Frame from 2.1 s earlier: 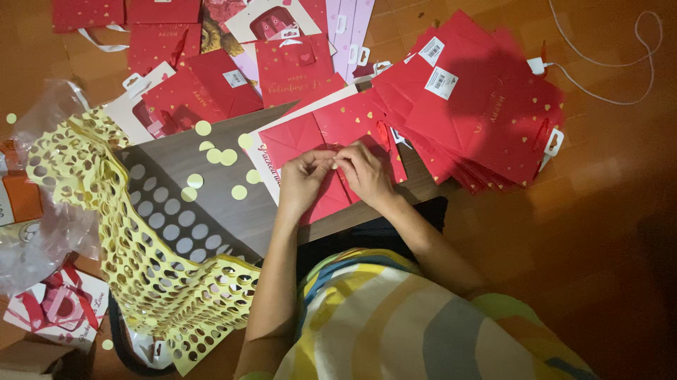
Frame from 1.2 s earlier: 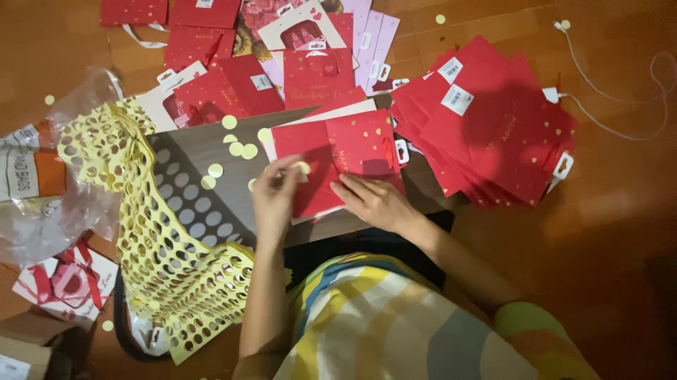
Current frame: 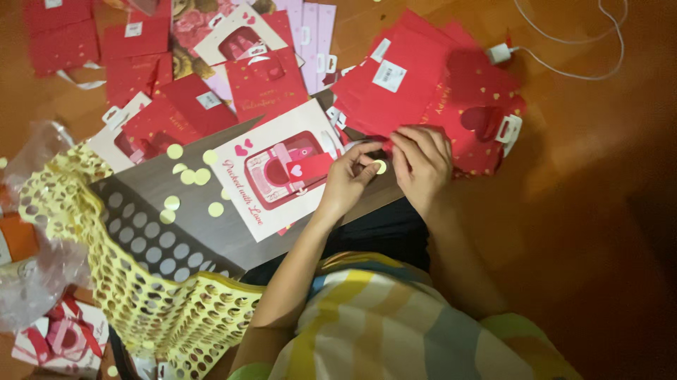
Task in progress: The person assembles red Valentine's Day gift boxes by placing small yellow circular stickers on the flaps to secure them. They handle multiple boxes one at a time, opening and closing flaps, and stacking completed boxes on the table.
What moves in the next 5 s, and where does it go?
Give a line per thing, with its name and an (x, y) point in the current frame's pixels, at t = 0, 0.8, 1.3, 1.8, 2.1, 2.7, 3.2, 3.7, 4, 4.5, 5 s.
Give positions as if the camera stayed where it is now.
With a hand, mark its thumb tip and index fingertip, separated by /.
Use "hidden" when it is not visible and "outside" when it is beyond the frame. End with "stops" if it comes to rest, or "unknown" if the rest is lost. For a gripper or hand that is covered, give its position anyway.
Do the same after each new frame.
white and red 'Packed with Love' gift bag: (278, 169) (278, 169) (278, 169) (273, 154) (267, 153) (260, 139) (272, 154) (267, 145) stops
small yellow round sticker: (380, 167) (271, 165) (277, 169) (248, 179) (206, 197) (203, 200) (250, 181) (269, 173) (280, 168) (300, 160) hidden
left hand: (380, 165)/(381, 145) (267, 166)/(267, 160) (271, 166)/(277, 162) (240, 181)/(246, 175) (198, 203)/(201, 196) (195, 206)/(195, 200) (242, 184)/(245, 179) (306, 144)/(305, 137) (324, 137)/(332, 134) (296, 146)/(306, 160) (263, 163)/(271, 161)
right hand: (396, 146)/(395, 132) (271, 160)/(268, 156) (275, 161)/(270, 156) (304, 204)/(281, 174) (300, 182)/(285, 173) (246, 94)/(241, 90) (268, 118)/(265, 118) (313, 140)/(307, 130) (329, 136)/(325, 131) (300, 154)/(295, 152) (295, 152)/(296, 144)

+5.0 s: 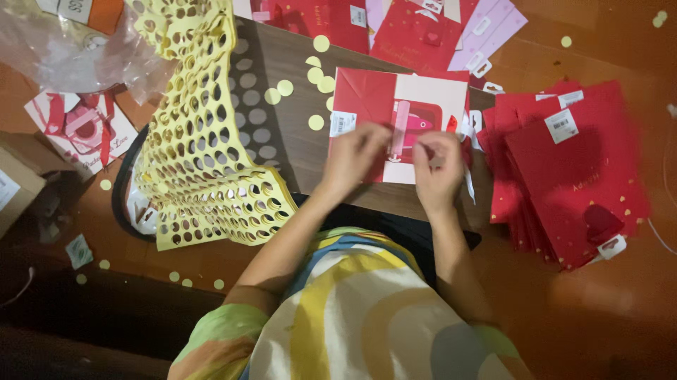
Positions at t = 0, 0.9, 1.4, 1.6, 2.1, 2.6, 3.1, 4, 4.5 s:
small yellow round sticker: hidden hidden hidden hidden hidden (379, 137) (362, 131) (384, 120) (384, 129)
left hand: (381, 134)/(385, 136) (388, 115)/(387, 110) (382, 135)/(392, 118) (384, 143)/(398, 122) (387, 145)/(391, 138) (378, 130)/(380, 119) (363, 115)/(370, 113) (377, 121)/(379, 107) (378, 127)/(382, 120)
right hand: (417, 147)/(426, 142) (388, 138)/(394, 131) (390, 140)/(394, 137) (393, 138)/(397, 133) (386, 143)/(397, 126) (390, 143)/(398, 136) (391, 135)/(394, 134) (382, 136)/(390, 135) (385, 137)/(391, 135)

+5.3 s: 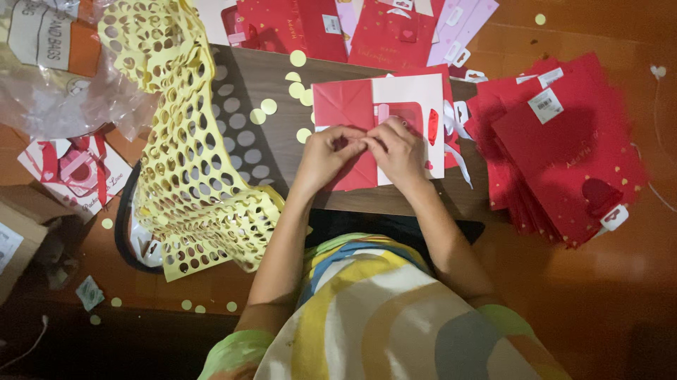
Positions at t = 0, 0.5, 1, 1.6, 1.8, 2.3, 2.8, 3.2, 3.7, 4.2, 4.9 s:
white and red 'Packed with Love' gift bag: (379, 131) (377, 131) (376, 133) (376, 133) (438, 129) (628, 160) (574, 155) stops
red Valentine's gift bag with gold hearts: (432, 72) (432, 72) (432, 72) (432, 72) (432, 72) (432, 72) (432, 72) (391, 128) (396, 121) (392, 144) (392, 147)
small yellow round sticker: hidden hidden (338, 124) (294, 117) (307, 120) (389, 152) (383, 150) (369, 145) (319, 181) (341, 127) (379, 135)
left hand: (361, 143)/(361, 136) (359, 131)/(357, 131) (331, 120)/(333, 120) (286, 115)/(290, 115) (299, 118)/(302, 118) (382, 148)/(382, 148) (377, 148)/(376, 147) (364, 140)/(363, 140) (302, 178)/(293, 177) (333, 130)/(333, 126) (374, 132)/(373, 129)
right hand: (365, 138)/(372, 135) (370, 134)/(375, 123) (357, 180)/(366, 146) (386, 171)/(375, 150) (438, 173)/(440, 147) (574, 201)/(590, 171) (433, 197)/(445, 173) (401, 186)/(402, 165) (467, 117)/(464, 111) (409, 103)/(406, 98) (404, 137)/(402, 132)

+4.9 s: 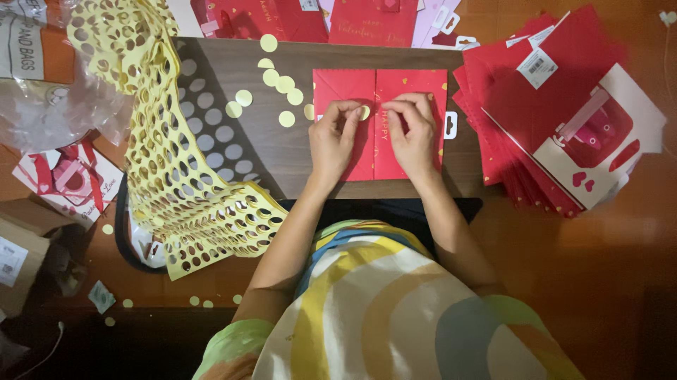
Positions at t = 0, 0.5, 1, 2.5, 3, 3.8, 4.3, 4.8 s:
red Valentine's gift bag with gold hearts: (379, 123) (379, 124) (381, 122) (381, 124) (380, 125) (380, 126) (380, 127) (390, 113)
small yellow round sticker: (364, 112) (370, 118) (368, 122) (361, 133) (364, 136) (364, 136) (355, 136) (308, 116)
left hand: (357, 110)/(357, 106) (370, 115)/(367, 111) (367, 107)/(372, 120) (363, 123)/(362, 120) (366, 126)/(367, 118) (366, 126)/(368, 115) (356, 137)/(354, 92) (301, 104)/(300, 83)
right hand: (390, 112)/(387, 106) (378, 117)/(381, 109) (376, 117)/(376, 111) (389, 126)/(386, 119) (383, 125)/(386, 104) (387, 131)/(386, 111) (361, 194)/(371, 135) (408, 156)/(401, 134)

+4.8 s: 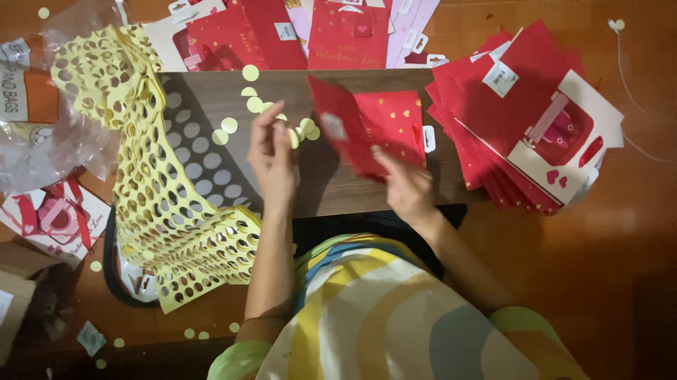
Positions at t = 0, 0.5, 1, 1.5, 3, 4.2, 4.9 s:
red Valentine's gift bag with gold hearts: (370, 129) (471, 120) (513, 129) (546, 103) stops
small yellow round sticker: (292, 137) (360, 143) (425, 148) (431, 146) hidden hidden hidden
bunch of red and white gift bags: (349, 35) (349, 35) (349, 35) (349, 35) outside outside (375, 110)
left hand: (285, 126)/(283, 108) (448, 206)/(459, 170) (429, 134)/(429, 119) (433, 132)/(435, 120) outside outside (297, 80)/(275, 85)
right hand: (390, 168)/(381, 148) (512, 237)/(528, 222) (481, 175)/(493, 154) (478, 161)/(487, 145) outside outside (431, 40)/outside

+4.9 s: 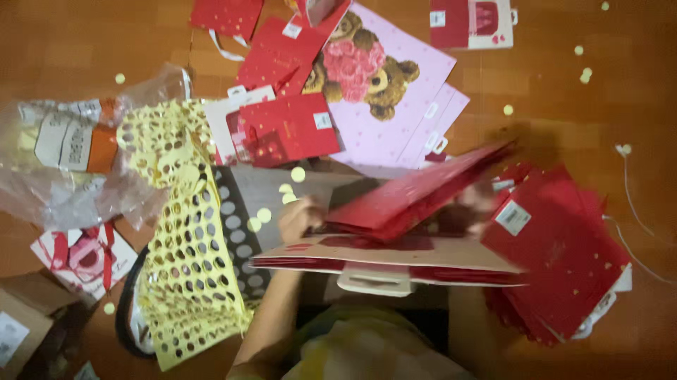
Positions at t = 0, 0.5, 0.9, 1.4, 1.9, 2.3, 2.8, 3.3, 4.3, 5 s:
bunch of red and white gift bags: (391, 232) (396, 214) (378, 206) (372, 208) (363, 214) (363, 214) (363, 214) (363, 214) (363, 214) hidden
bunch of red and white gift bags: (275, 129) (275, 129) (275, 129) (275, 129) (275, 129) (275, 129) (274, 122) (280, 130) (292, 102) (364, 211)
left hand: (331, 221)/(312, 221) (356, 230)/(354, 214) (340, 219)/(328, 196) (354, 199)/(352, 192) (341, 192)/(342, 184) (274, 153)/(271, 142) (254, 98)/(251, 100) (238, 97)/(233, 106) (228, 134)/(223, 118) (342, 291)/(327, 260)
right hand: (445, 205)/(479, 177) (414, 223)/(464, 172) (403, 202)/(415, 181) (418, 241)/(421, 221) (341, 226)/(332, 211) (294, 168)/(280, 146) (273, 142)/(253, 101) (269, 145)/(227, 117) (315, 109)/(283, 97) (377, 287)/(356, 272)

